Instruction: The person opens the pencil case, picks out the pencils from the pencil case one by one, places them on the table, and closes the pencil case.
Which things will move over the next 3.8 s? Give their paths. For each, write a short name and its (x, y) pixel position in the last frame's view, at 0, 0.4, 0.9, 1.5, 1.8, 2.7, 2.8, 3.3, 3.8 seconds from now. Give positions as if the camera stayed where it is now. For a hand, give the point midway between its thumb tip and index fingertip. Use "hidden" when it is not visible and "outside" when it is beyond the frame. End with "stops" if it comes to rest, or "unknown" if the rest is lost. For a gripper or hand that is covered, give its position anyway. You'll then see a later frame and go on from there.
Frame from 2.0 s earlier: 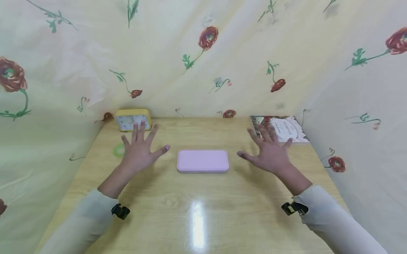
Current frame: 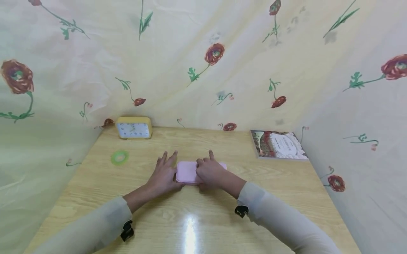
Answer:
pink pencil case: (201, 173) (201, 173) (202, 173) (202, 173) (202, 173) (202, 167) stops
right hand: (208, 183) (207, 181) (208, 181) (208, 179) (207, 175) (209, 147) (210, 145) (213, 145) (208, 152)

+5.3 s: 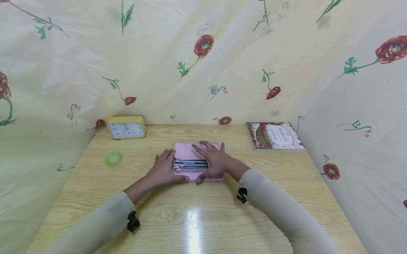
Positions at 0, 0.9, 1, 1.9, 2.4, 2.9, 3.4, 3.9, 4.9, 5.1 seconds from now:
red and black pencil: hidden hidden hidden hidden (193, 161) (195, 158) (225, 154) (247, 156) (251, 158) (251, 158)
right hand: (200, 162) (199, 166) (198, 165) (198, 164) (199, 163) (208, 158) (229, 156) (251, 158) (250, 157) (240, 156)

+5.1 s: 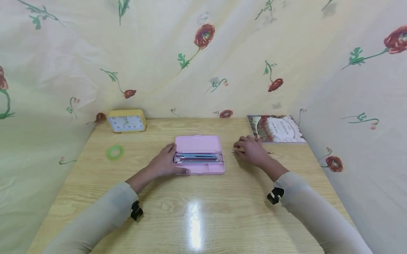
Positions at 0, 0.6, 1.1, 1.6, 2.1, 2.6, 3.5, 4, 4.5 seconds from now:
teal and black pencil: hidden hidden hidden (195, 155) (196, 153) (220, 150) (249, 153) stops
right hand: (241, 150) (210, 158) (207, 159) (205, 159) (207, 156) (226, 150) (256, 154) (254, 155) (229, 153)

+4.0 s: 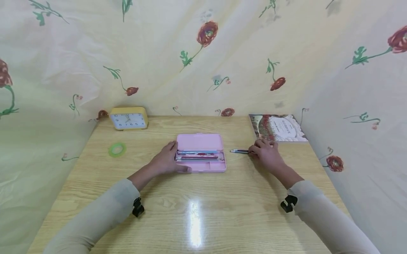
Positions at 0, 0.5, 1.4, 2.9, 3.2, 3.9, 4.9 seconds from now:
light blue pencil: hidden (199, 152) (198, 152) (198, 151) (203, 148) (226, 143) (249, 153)
right hand: (256, 153) (231, 152) (219, 152) (204, 152) (211, 150) (232, 145) (255, 154)

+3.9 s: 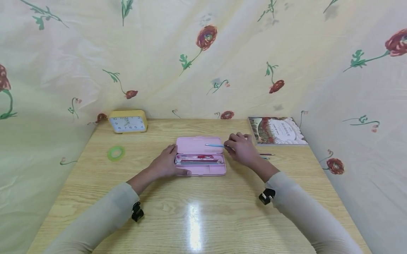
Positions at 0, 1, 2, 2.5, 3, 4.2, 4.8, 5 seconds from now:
light blue pencil: (226, 146) (249, 156) stops
right hand: (232, 147) (254, 156) (248, 154) (225, 158) (221, 161) (221, 162) (218, 162) (215, 161)

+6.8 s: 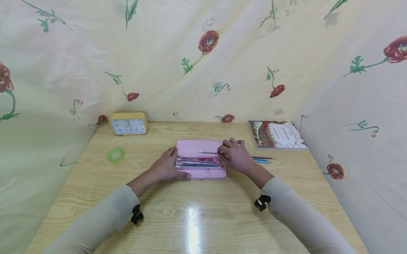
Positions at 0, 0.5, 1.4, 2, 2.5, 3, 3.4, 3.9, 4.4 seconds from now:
dark striped pencil: (219, 153) (238, 156) (247, 161) stops
dark red pencil: hidden hidden hidden hidden (196, 158) (197, 159) (197, 159) (198, 158) (215, 153)
right hand: (225, 155) (245, 157) (253, 161) (239, 158) (213, 161) (208, 162) (207, 161) (211, 159) (225, 155)

